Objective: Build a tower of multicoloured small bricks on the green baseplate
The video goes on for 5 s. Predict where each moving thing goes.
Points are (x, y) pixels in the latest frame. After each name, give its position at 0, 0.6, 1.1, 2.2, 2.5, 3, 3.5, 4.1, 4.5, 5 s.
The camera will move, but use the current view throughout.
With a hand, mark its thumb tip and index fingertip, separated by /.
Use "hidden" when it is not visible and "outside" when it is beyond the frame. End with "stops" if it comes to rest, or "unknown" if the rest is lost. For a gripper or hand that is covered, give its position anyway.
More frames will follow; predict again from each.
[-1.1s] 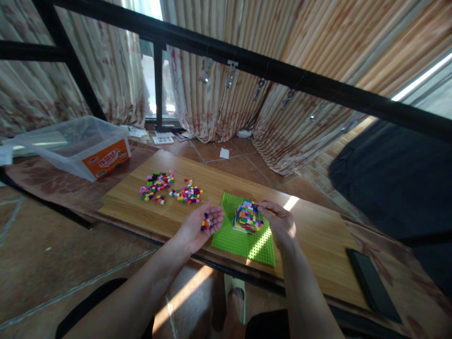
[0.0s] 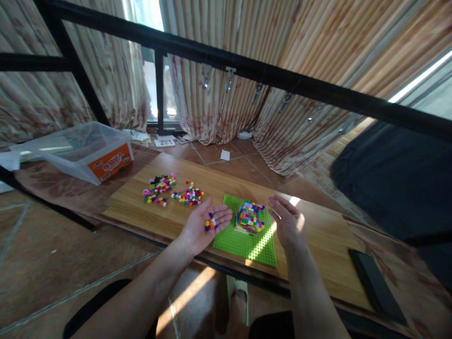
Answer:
small purple brick: hidden hidden hidden (223, 215) (223, 214) (224, 216) (226, 213) (262, 207) (262, 210) (265, 206)
left hand: (212, 201)/(225, 208) (204, 195)/(227, 200) (205, 195)/(227, 200) (209, 197)/(231, 204) stops
right hand: (274, 202)/(274, 198) (224, 225)/(219, 220) (222, 223)/(217, 223) (228, 220)/(223, 213) (226, 218)/(222, 214) (228, 219)/(222, 218) (231, 217)/(225, 214) (265, 210)/(260, 207) (263, 209)/(260, 205) (269, 206)/(265, 204)

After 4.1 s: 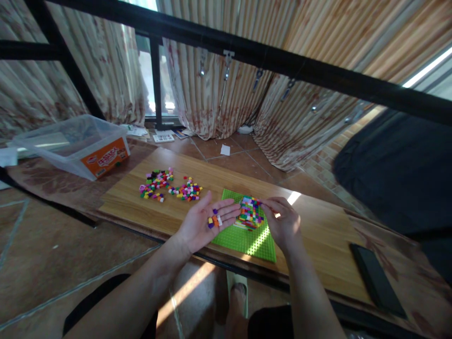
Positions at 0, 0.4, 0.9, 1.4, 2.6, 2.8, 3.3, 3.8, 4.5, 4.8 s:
small pale pink brick: hidden hidden hidden hidden hidden hidden (220, 219) (220, 215) (275, 203) (266, 204)
left hand: (212, 194)/(234, 202) (210, 194)/(233, 201) (210, 193)/(231, 201) (210, 193)/(232, 201) (209, 193)/(232, 201) (205, 191)/(231, 197) (202, 190)/(229, 195) (203, 191)/(230, 195) (203, 192)/(219, 195) (205, 193)/(221, 196)
right hand: (265, 205)/(260, 202) (263, 204)/(259, 200) (269, 201)/(265, 199) (262, 200)/(260, 200) (284, 195)/(278, 194) (262, 203)/(259, 201) (223, 224)/(218, 219) (226, 222)/(218, 221) (278, 205)/(276, 201) (267, 207)/(266, 205)

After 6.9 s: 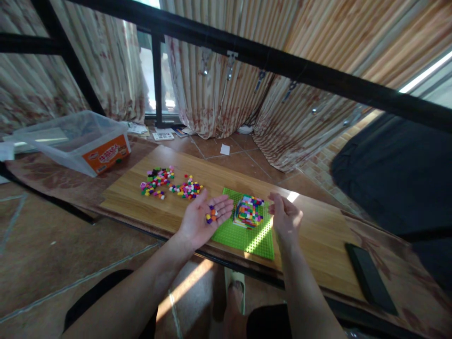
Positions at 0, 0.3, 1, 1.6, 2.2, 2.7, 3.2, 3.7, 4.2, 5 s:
small white brick: (215, 213) (222, 215) (218, 213) (253, 199) (245, 200) (248, 202) (245, 201) (245, 200) (244, 200) hidden
right hand: (276, 197)/(269, 198) (250, 204)/(244, 201) (221, 216)/(214, 212) (259, 200)/(256, 199) (248, 201)/(247, 200) (245, 200)/(248, 196) (244, 201)/(247, 197) (244, 200)/(248, 196) (244, 200)/(247, 196) (262, 192)/(261, 189)

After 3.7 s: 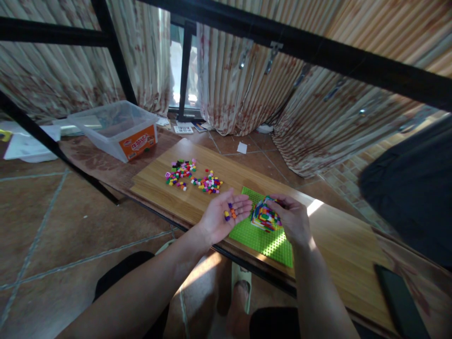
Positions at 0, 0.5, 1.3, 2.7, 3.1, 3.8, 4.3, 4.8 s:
small orange brick: hidden hidden (235, 215) (255, 210) (273, 202) stops
right hand: (267, 200)/(270, 197) (267, 200)/(269, 196) (288, 194)/(287, 191) (260, 211)/(253, 209) (278, 203)/(274, 202) (274, 204)/(273, 200) (274, 201)/(275, 196) (272, 199)/(271, 196)

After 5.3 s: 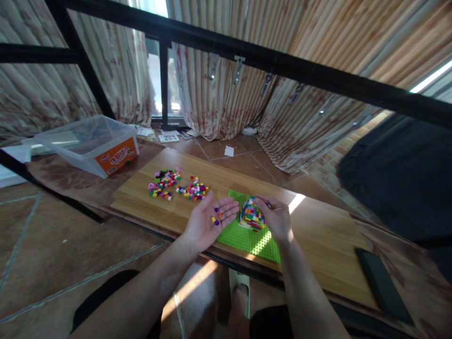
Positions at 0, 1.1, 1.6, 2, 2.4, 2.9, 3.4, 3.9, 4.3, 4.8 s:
small orange brick: (220, 216) (224, 213) (260, 205) (256, 204) (255, 205) (260, 201) (258, 202) (256, 202) hidden hidden
right hand: (258, 199)/(257, 196) (230, 215)/(224, 213) (263, 204)/(261, 204) (259, 203)/(258, 203) (257, 202)/(259, 202) (263, 199)/(260, 196) (258, 200)/(256, 197) (257, 200)/(255, 197) (255, 204)/(250, 201) (225, 216)/(222, 215)

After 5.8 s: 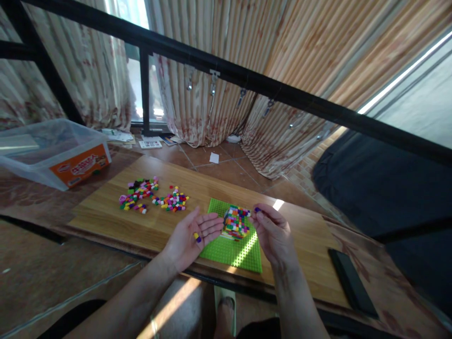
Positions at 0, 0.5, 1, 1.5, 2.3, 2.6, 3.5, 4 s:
small purple brick: (257, 209) (242, 214) (241, 215) (244, 213) (240, 213) (239, 212) (241, 212) hidden
right hand: (259, 215)/(261, 207) (245, 217)/(241, 215) (243, 216)/(238, 216) (249, 209)/(249, 204) (240, 210)/(239, 205) (239, 211)/(240, 205) (240, 211)/(240, 206) (245, 205)/(242, 205)

